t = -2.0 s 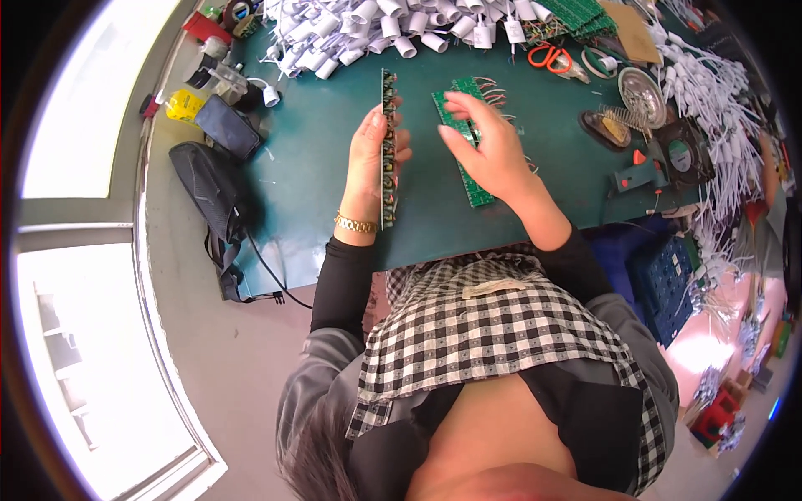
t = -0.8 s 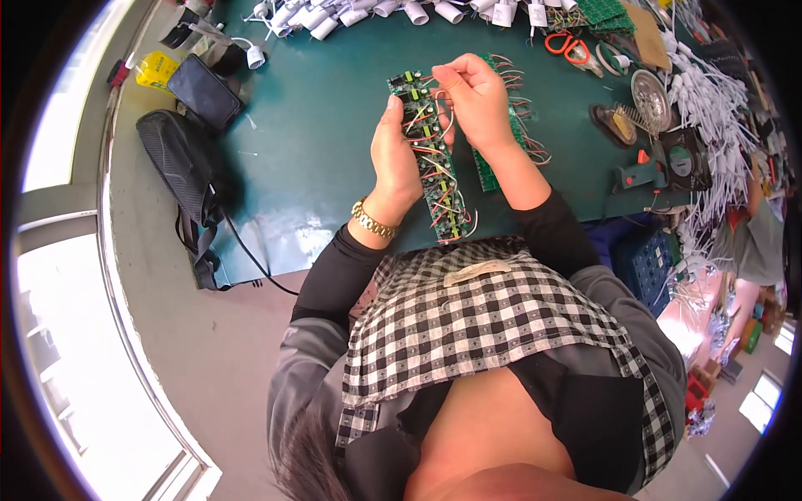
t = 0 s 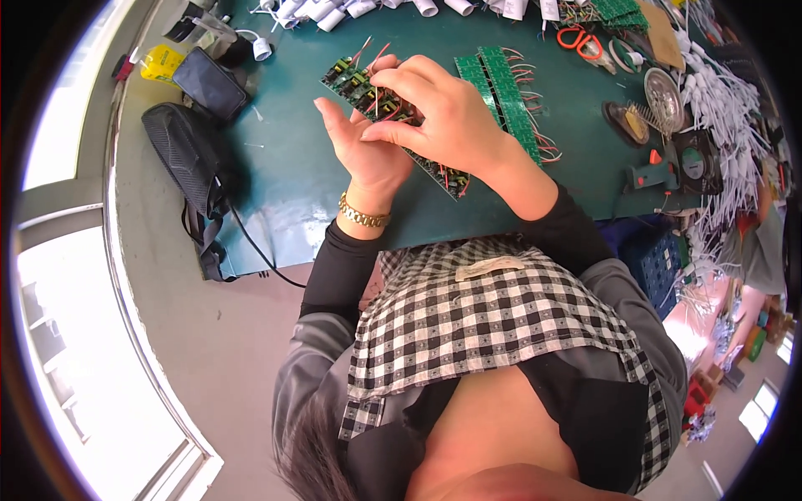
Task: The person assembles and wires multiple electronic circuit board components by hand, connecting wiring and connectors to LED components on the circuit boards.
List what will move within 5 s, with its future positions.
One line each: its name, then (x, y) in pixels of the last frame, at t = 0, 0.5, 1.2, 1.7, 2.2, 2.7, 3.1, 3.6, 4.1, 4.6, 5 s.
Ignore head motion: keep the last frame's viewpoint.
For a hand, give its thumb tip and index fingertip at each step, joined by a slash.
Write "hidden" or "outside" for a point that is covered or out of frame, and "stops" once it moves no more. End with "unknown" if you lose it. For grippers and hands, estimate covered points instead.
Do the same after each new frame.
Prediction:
narrow green circuit board strip with red and white wires: (399, 125) (427, 144) (401, 131) (430, 145) (425, 143) (430, 146) (416, 132) (409, 125) (429, 119) (414, 102) (424, 105)
left hand: (307, 101)/(384, 59) (362, 91)/(418, 73) (343, 88)/(389, 69) (366, 86)/(415, 76) (370, 81)/(418, 75) (372, 79)/(415, 76) (346, 82)/(385, 70) (336, 87)/(379, 74) (445, 114)/(448, 94) (431, 106)/(433, 97) (450, 111)/(446, 98)
right hand: (374, 133)/(380, 80) (426, 81)/(429, 76) (406, 172)/(408, 117) (430, 139)/(435, 119) (441, 120)/(442, 115) (504, 100)/(502, 98) (444, 188)/(439, 133) (435, 166)/(432, 130) (482, 120)/(483, 114) (471, 134)/(470, 113) (473, 130)/(476, 130)

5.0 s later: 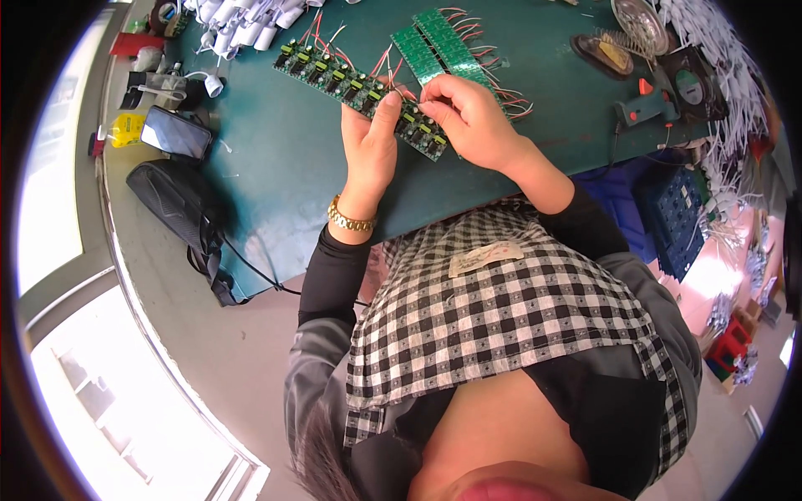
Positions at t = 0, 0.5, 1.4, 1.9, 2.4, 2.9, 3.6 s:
narrow green circuit board strip with red and white wires: (363, 95) (351, 106) (331, 112) (347, 104) (349, 105) (347, 107) (339, 106)
left hand: (390, 93)/(385, 81) (355, 100)/(358, 87) (331, 96)/(341, 94) (358, 93)/(363, 90) (363, 103)/(368, 93) (359, 102)/(362, 92) (354, 103)/(355, 91)
right hand: (423, 105)/(427, 103) (463, 73)/(452, 78) (488, 55)/(485, 56) (420, 55)/(423, 59) (390, 98)/(383, 96) (419, 93)/(417, 91) (378, 114)/(374, 80)

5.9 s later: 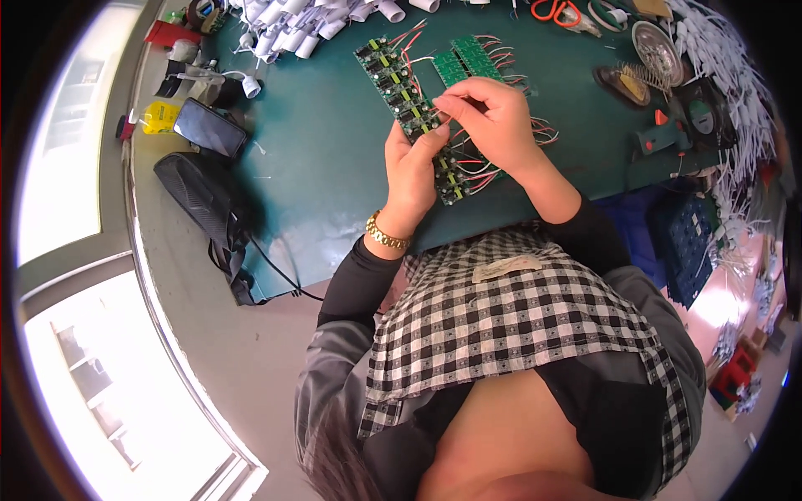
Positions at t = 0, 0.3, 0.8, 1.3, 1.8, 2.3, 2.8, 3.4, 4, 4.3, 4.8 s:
narrow green circuit board strip with red and white wires: (416, 118) (408, 119) (417, 120) (410, 131) (426, 133) (425, 134) (424, 134) (422, 139) (418, 138) (410, 136) (376, 123)
left hand: (439, 129)/(433, 112) (441, 135)/(432, 119) (429, 127)/(432, 100) (393, 118)/(396, 100) (416, 123)/(418, 97) (420, 121)/(419, 95) (420, 119)/(419, 98) (408, 112)/(423, 97) (404, 117)/(411, 99) (393, 111)/(405, 99) (355, 102)/(364, 89)
right hand: (436, 104)/(439, 103) (461, 82)/(459, 80) (418, 94)/(426, 93) (435, 93)/(434, 86) (431, 96)/(421, 84) (427, 85)/(425, 81) (434, 82)/(432, 84) (465, 88)/(458, 88) (432, 80)/(431, 74) (450, 64)/(447, 58) (491, 59)/(491, 60)

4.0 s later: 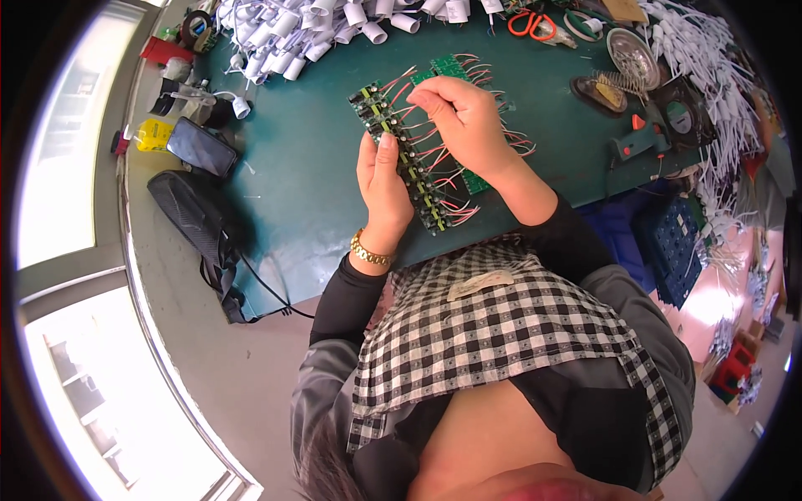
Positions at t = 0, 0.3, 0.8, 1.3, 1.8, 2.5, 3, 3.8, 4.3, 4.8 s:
narrow green circuit board strip with red and white wires: (401, 155) (393, 154) (360, 142) (403, 150) (399, 146) (410, 145) stops
wide green circuit board panel: hidden hidden hidden hidden outside outside outside outside (447, 16) (417, 34)
left hand: (386, 135)/(393, 118) (376, 130)/(387, 118) (340, 122)/(349, 109) (400, 170)/(425, 141) (430, 164)/(408, 125) (432, 214)/(435, 192) (427, 205)/(434, 200) (395, 209)/(392, 176) (426, 58)/(427, 33) (429, 59)/(400, 41)
right hand: (413, 99)/(412, 93) (428, 83)/(426, 78) (470, 76)/(469, 77) (512, 104)/(514, 101) (475, 158)/(472, 111) outside outside outside (479, 55)/(467, 25) (450, 55)/(443, 40)

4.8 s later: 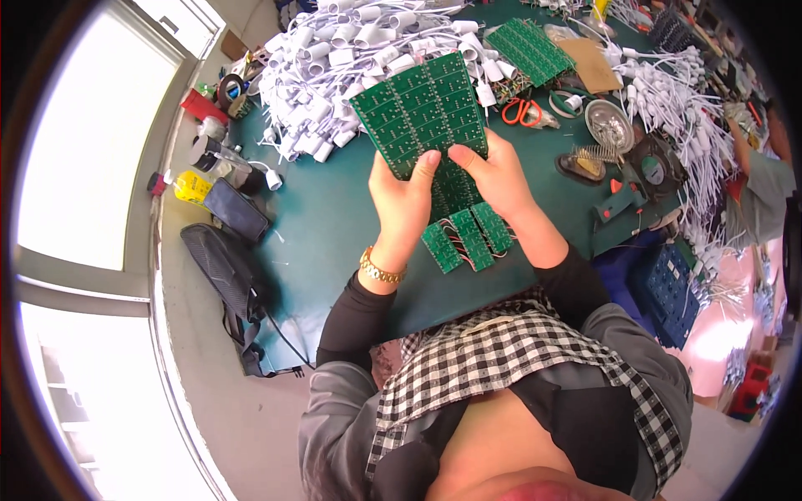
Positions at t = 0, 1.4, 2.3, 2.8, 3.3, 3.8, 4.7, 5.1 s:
wide green circuit board panel: (426, 132) (360, 108) (336, 193) stops
narrow circuit board strip with purple capacitors and wires: hidden hidden (377, 176) (386, 176) (400, 181) (431, 195) (470, 170) (466, 173)
left hand: (435, 150)/(412, 135) (376, 125)/(364, 123) (325, 118)/(332, 102) (311, 118)/(338, 126) (340, 108)/(358, 130) (349, 124)/(371, 123) (468, 162)/(457, 140) (420, 139)/(419, 126)
right hand: (450, 147)/(445, 133) (380, 120)/(400, 123) (382, 154)/(370, 181) (404, 181)/(362, 189) (402, 153)/(384, 182) (457, 140)/(398, 183) (506, 126)/(440, 118) (515, 122)/(441, 120)

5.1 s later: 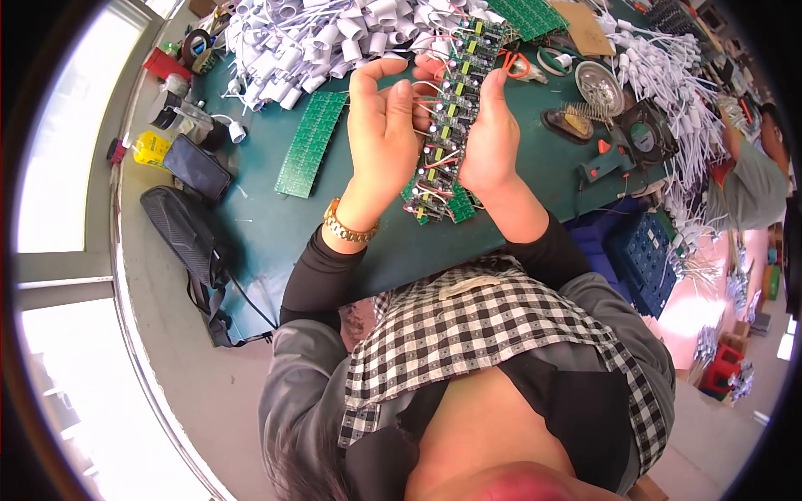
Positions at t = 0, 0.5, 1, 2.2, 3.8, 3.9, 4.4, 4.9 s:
narrow circuit board strip with purple capacitors and wires: (455, 119) (447, 128) (438, 137) (496, 112) (509, 122) (512, 121) (512, 128) (512, 133)
left hand: (404, 79)/(404, 66) (444, 97)/(420, 94) (390, 79)/(407, 90) (480, 150)/(480, 120) (493, 172)/(494, 152) (495, 170)/(492, 155) (468, 147)/(463, 152) (476, 163)/(472, 145)
right hand: (513, 68)/(429, 61) (479, 88)/(434, 102) (457, 91)/(433, 96) (520, 75)/(498, 57) (530, 88)/(496, 66) (532, 89)/(496, 67) (543, 90)/(504, 70) (521, 106)/(511, 104)

